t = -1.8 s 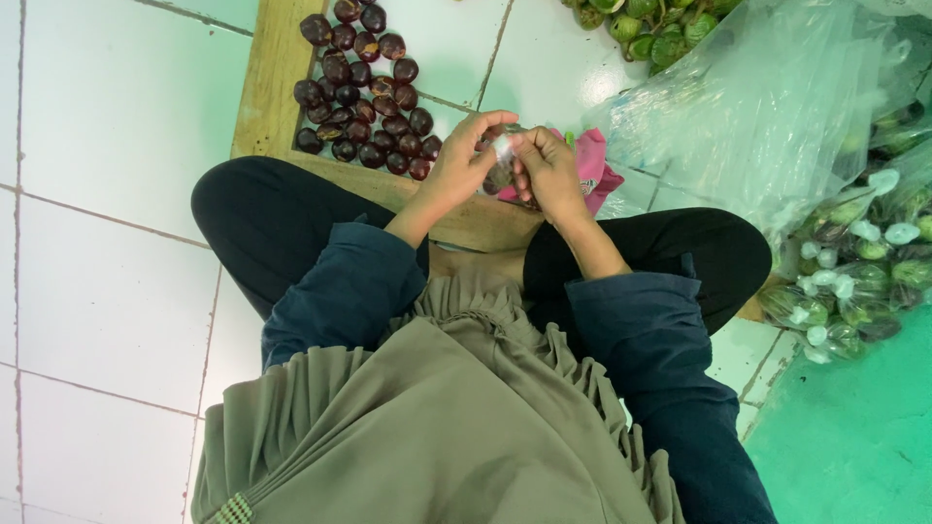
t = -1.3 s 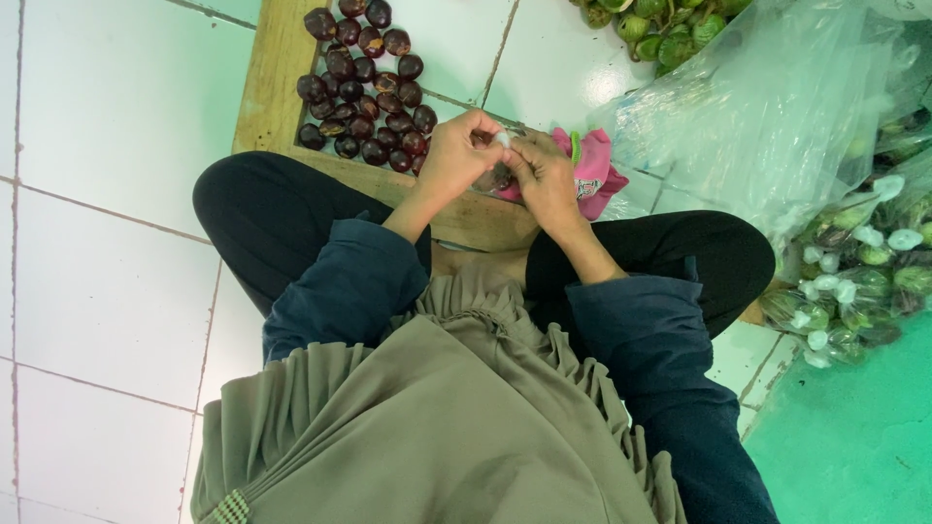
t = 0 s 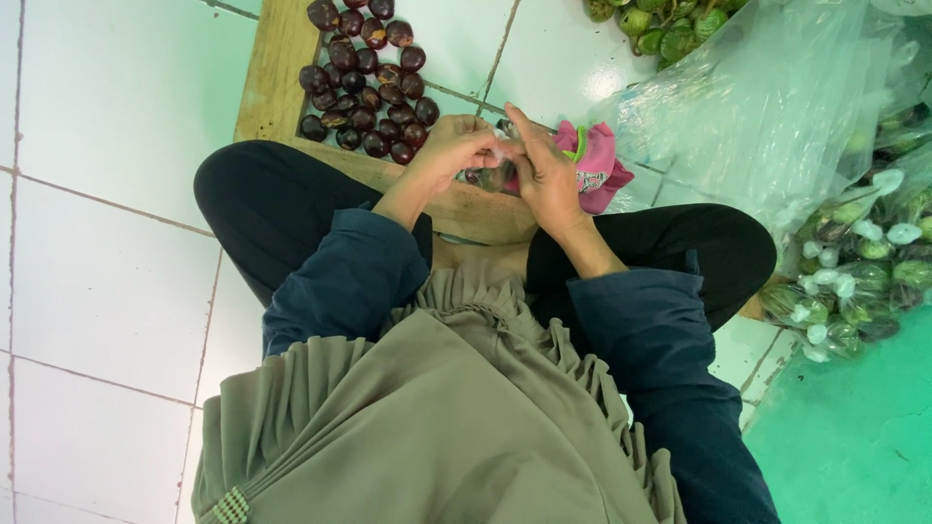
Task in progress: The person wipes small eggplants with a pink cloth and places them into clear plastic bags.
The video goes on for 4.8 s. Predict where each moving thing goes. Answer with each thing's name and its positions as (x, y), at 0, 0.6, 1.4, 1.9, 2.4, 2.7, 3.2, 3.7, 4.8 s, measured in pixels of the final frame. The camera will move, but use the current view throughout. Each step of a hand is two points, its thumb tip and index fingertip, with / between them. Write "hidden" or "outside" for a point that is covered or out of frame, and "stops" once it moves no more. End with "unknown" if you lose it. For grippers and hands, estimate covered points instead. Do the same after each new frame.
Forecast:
small filled clear plastic bag: (494, 170) (502, 166) (585, 146) outside (839, 242) hidden hidden hidden hidden
pink cloth with cartoon print: (591, 166) (591, 166) (591, 166) (591, 166) (591, 166) (591, 166) (591, 166) (571, 173) (533, 159)
small dark purple eggplant: (412, 58) (412, 58) (412, 58) (412, 58) (412, 58) (412, 58) (412, 58) (415, 59) (479, 136)
left hand: (499, 140)/(498, 144) (498, 149)/(511, 140) (581, 150)/(596, 117) outside (836, 283)/(855, 269) (835, 262)/(865, 252) (615, 152)/(633, 137) (404, 72)/(406, 75) (484, 134)/(485, 116)
right hand: (510, 152)/(512, 107) (503, 144)/(506, 135) (600, 126)/(597, 107) outside (832, 248)/(850, 235) (841, 221)/(860, 210) (644, 101)/(644, 80) (528, 152)/(530, 131) (578, 117)/(569, 96)

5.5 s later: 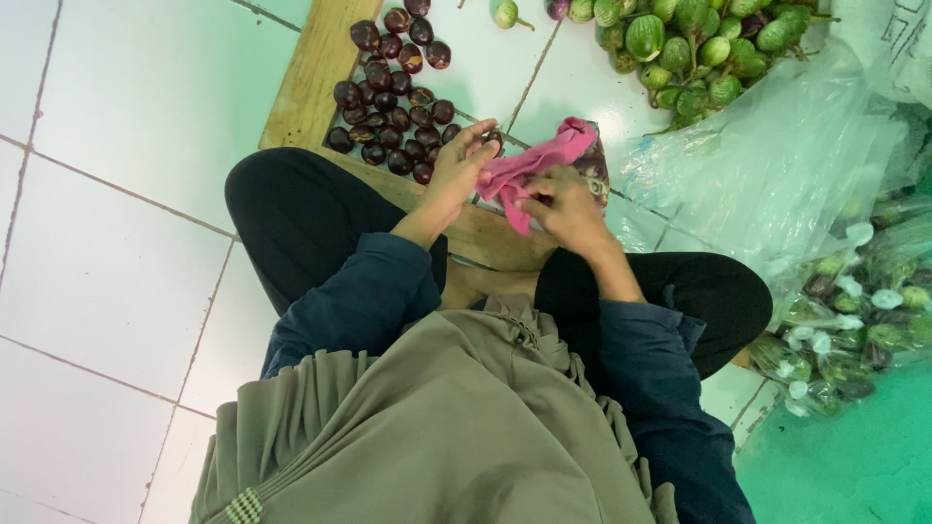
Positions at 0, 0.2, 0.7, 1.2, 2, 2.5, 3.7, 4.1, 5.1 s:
pink cloth with cartoon print: (550, 169) (547, 196) (556, 185) (564, 180) stops
small dark purple eggplant: (492, 141) (501, 145) (523, 156) (509, 145) (505, 143) hidden (516, 141) (510, 135) (520, 150)
left hand: (498, 142)/(496, 121) (514, 154)/(516, 140) (523, 155)/(530, 137) (508, 158)/(514, 130) (505, 154)/(514, 120) (505, 154)/(515, 123) (512, 151)/(517, 119) (507, 148)/(515, 115) (512, 157)/(518, 124)
right hand: (521, 201)/(527, 193) (602, 190)/(599, 189) (547, 164)/(556, 131) (523, 179)/(508, 150) (526, 174)/(513, 144) (531, 177)/(517, 146) (534, 181)/(537, 138) (520, 186)/(517, 150) (536, 177)/(520, 147)

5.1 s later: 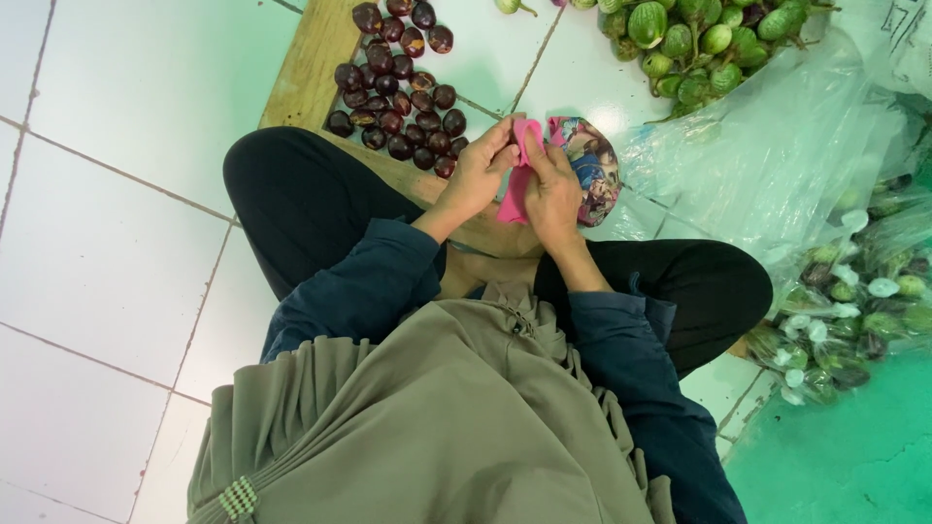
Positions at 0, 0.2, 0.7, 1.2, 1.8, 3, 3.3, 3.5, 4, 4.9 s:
small dark purple eggplant: (523, 138) (525, 141) (520, 124) (523, 141) (515, 137) (504, 145) (510, 145) (513, 145) (505, 125) (513, 127)
left hand: (515, 144)/(522, 111) (519, 144)/(528, 117) (512, 139)/(522, 111) (516, 146)/(523, 120) (507, 137)/(516, 117) (513, 152)/(508, 116) (502, 162)/(506, 106) (513, 158)/(511, 108) (506, 128)/(512, 121) (514, 125)/(511, 117)
right hand: (538, 167)/(523, 135) (538, 167)/(538, 128) (536, 171)/(524, 136) (546, 167)/(533, 129) (539, 167)/(523, 134) (533, 173)/(518, 140) (530, 179)/(507, 147) (538, 173)/(526, 131) (526, 180)/(522, 146) (523, 182)/(508, 154)

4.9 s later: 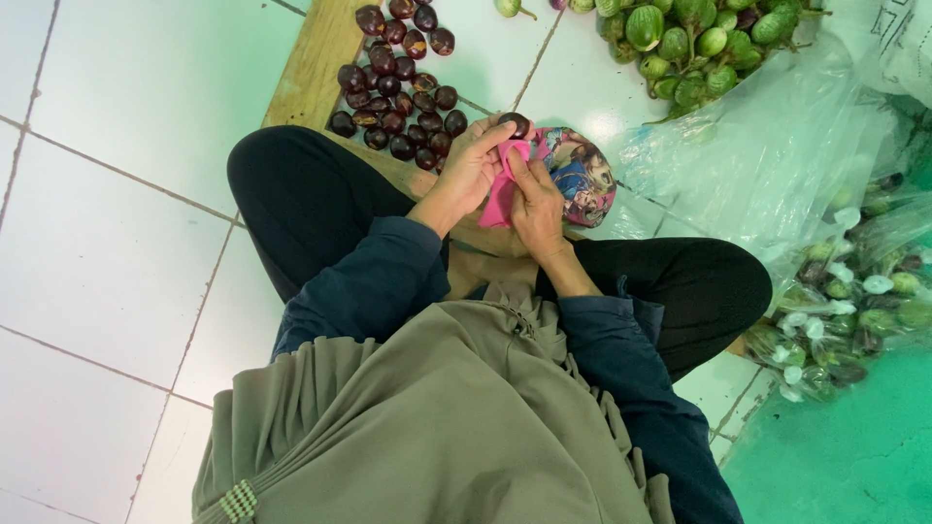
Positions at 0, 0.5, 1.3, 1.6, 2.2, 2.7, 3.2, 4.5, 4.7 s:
pink cloth with cartoon print: (562, 175) (571, 172) (567, 173) (561, 175) (565, 171) (564, 175) (563, 175) (545, 206) (553, 197)
small dark purple eggplant: (513, 125) (524, 142) (523, 138) (511, 132) (522, 134) (515, 138) (515, 137) (612, 155) (644, 154)
left hand: (514, 123)/(511, 116) (526, 143)/(526, 127) (524, 141)/(521, 127) (516, 132)/(514, 126) (520, 137)/(518, 129) (519, 142)/(518, 123) (519, 141)/(522, 115) (610, 148)/(606, 131) (653, 150)/(650, 129)
right hand: (523, 180)/(508, 152) (545, 168)/(541, 132) (534, 168)/(545, 125) (522, 178)/(523, 142) (529, 171)/(537, 130) (532, 174)/(534, 136) (526, 174)/(533, 131) (591, 168)/(633, 134) (621, 165)/(640, 137)

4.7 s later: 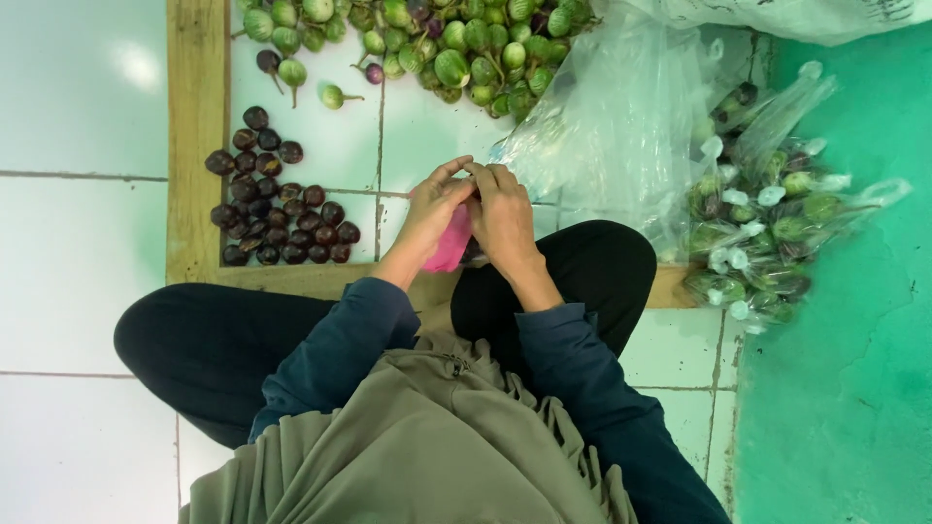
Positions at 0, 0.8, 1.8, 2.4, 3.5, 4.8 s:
pink cloth with cartoon print: (451, 240) (451, 240) (451, 240) (451, 240) (451, 240) (471, 211)
small dark purple eggplant: (482, 179) (583, 134) (457, 178) (448, 184) (410, 192) (388, 161)
clear plastic bag: hidden (539, 122) (403, 181) (389, 184) (410, 191) (334, 110)
left hand: (476, 177)/(473, 157) (512, 131)/(510, 134) (389, 165)/(398, 176) (371, 175)/(391, 182) (393, 194)/(414, 192) (313, 159)/(306, 136)
right hand: (467, 196)/(468, 167) (588, 134)/(600, 112) (447, 186)/(441, 163) (432, 193)/(427, 168) (406, 199)/(387, 183) (444, 202)/(475, 198)

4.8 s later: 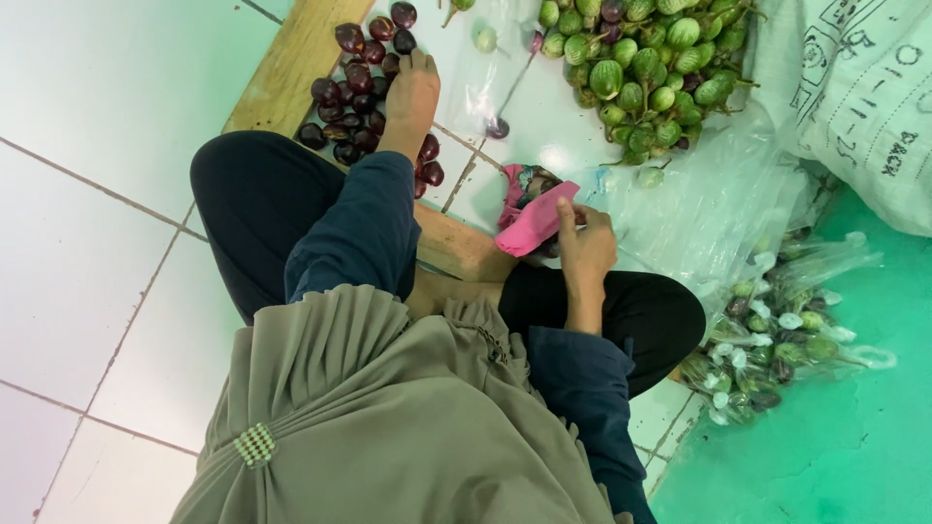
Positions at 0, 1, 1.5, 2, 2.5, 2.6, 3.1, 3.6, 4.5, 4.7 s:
left hand: (417, 86)/(423, 60) (497, 211)/(496, 199) (520, 208)/(510, 195) (518, 205)/(510, 195) (500, 199)/(499, 190) (506, 203)/(506, 193) (502, 192)/(503, 187) (508, 191)/(509, 192) (496, 186)/(498, 186) (498, 188)/(499, 189)
right hand: (562, 199)/(573, 207) (509, 206)/(514, 205) (516, 214)/(522, 209) (527, 207)/(519, 199) (509, 205)/(506, 195) (517, 200)/(512, 194) (515, 193)/(513, 189) (519, 192)/(521, 170) (514, 198)/(514, 185) (517, 198)/(516, 187)

